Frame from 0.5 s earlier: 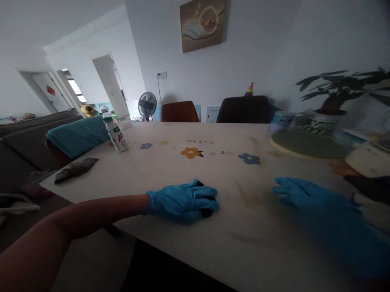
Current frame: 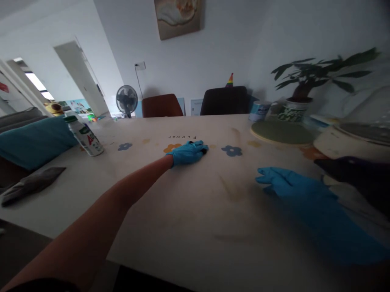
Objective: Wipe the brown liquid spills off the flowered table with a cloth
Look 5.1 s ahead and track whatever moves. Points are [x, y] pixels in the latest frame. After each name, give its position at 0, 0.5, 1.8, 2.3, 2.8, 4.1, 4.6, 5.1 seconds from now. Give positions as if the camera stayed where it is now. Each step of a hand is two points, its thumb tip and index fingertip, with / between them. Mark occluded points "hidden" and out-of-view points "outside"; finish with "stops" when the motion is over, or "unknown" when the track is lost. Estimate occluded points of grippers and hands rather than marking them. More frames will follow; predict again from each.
small dark wiping cloth: [199, 149] [189, 136] [209, 147] [198, 134] [185, 149] [201, 147] [200, 151] [209, 182]
left hand: [201, 153]/[207, 150] [197, 134]/[196, 135] [216, 151]/[217, 149] [201, 132]/[202, 134] [190, 152]/[194, 150] [208, 142]/[202, 149] [209, 147]/[206, 152] [216, 190]/[220, 180]
right hand: [266, 175]/[257, 171] [270, 179]/[259, 173] [264, 178]/[253, 175] [261, 181]/[252, 178] [259, 179]/[250, 175] [262, 181]/[253, 175] [258, 178]/[248, 173] [255, 178]/[246, 173]

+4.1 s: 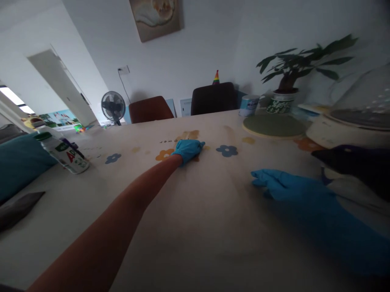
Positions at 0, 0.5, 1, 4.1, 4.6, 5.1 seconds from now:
small dark wiping cloth: [195, 149] [194, 153] [207, 189] [174, 177] [177, 170] hidden
left hand: [202, 144]/[196, 152] [203, 149]/[200, 154] [216, 198]/[219, 184] [178, 186]/[183, 174] [180, 169]/[178, 177] unknown
right hand: [262, 180]/[251, 174] [258, 178]/[246, 173] [254, 178]/[244, 173] [257, 175]/[245, 172] [258, 184]/[245, 180] [262, 182]/[251, 178]

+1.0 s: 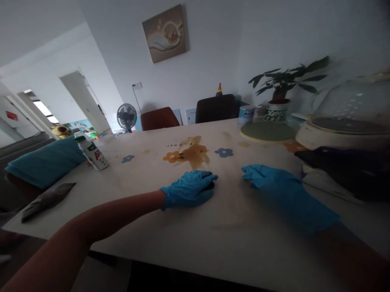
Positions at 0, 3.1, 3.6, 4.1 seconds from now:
small dark wiping cloth: [206, 182] [179, 174] [181, 169] hidden
left hand: [212, 189]/[216, 180] [181, 180]/[186, 171] [184, 167]/[182, 175] unknown

